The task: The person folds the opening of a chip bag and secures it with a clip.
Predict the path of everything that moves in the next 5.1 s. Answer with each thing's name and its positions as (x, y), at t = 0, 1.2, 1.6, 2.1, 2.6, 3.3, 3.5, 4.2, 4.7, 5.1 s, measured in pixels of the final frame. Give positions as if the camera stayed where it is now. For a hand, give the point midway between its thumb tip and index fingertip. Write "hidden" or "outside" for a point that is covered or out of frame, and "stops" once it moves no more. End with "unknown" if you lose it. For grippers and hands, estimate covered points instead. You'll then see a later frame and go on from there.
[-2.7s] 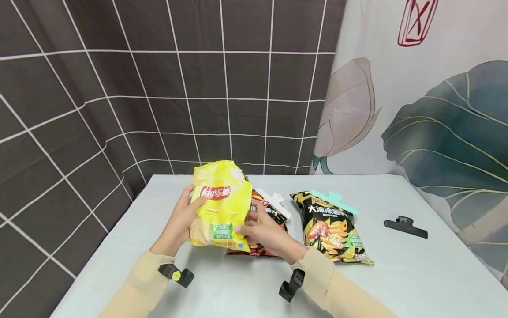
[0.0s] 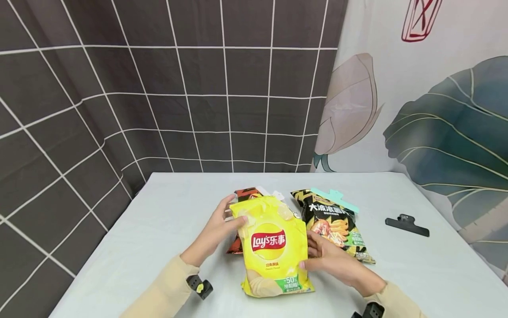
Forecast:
left hand: (245, 206) (272, 203) (272, 205) (274, 204) (271, 208) (267, 211) (267, 211) (273, 212) stops
right hand: (303, 246) (304, 226) (303, 227) (303, 229) (302, 232) (303, 234) (302, 234) (301, 234) (303, 233) (316, 223)

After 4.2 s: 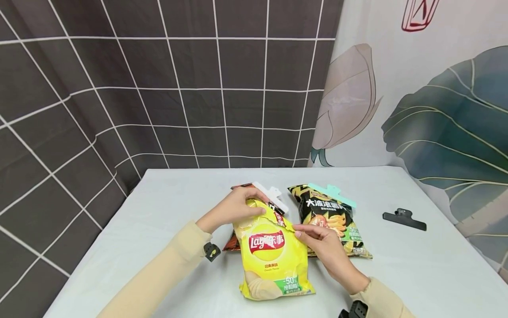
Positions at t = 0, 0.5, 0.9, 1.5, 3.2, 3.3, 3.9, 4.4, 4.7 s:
black bag clip: (405, 219) (405, 219) (405, 219) (405, 219) hidden (401, 218) (394, 213) (368, 207) (354, 207)
right hand: (298, 231) (300, 230) (313, 220) (358, 201) unknown

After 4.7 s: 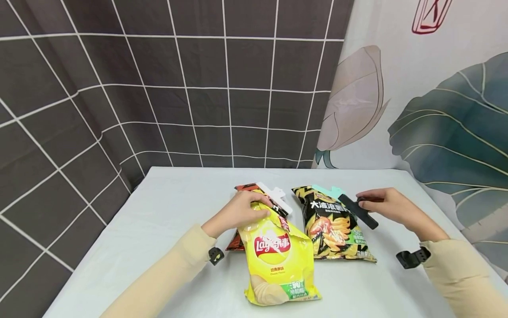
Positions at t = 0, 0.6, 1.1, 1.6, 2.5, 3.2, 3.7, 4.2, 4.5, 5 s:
black bag clip: (360, 210) (326, 218) (306, 216) (299, 220) (293, 225) (291, 225) stops
left hand: (274, 213) (276, 213) (277, 214) (278, 214) (278, 212) (278, 209) (278, 210) (277, 211) (275, 211) (262, 206)
right hand: (362, 201) (328, 207) (310, 206) (302, 207) (296, 214) (293, 214) (293, 215) (290, 216) (291, 216) (294, 224)

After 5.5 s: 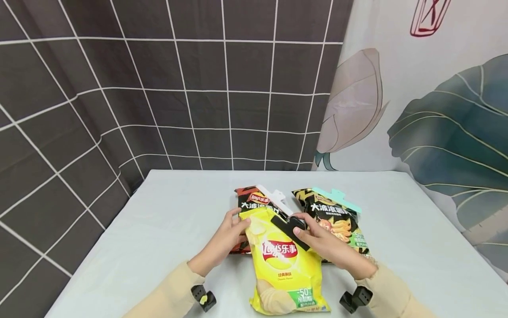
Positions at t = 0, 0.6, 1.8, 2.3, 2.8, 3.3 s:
yellow Lay's chip bag: (284, 260) (269, 252) (206, 222) (196, 217) (195, 220) hidden
black bag clip: (292, 231) (282, 224) (224, 197) (211, 192) (211, 198) hidden
left hand: (249, 214) (251, 215) (190, 187) (181, 189) (182, 195) unknown
right hand: (296, 224) (287, 217) (235, 216) (224, 211) (219, 218) unknown

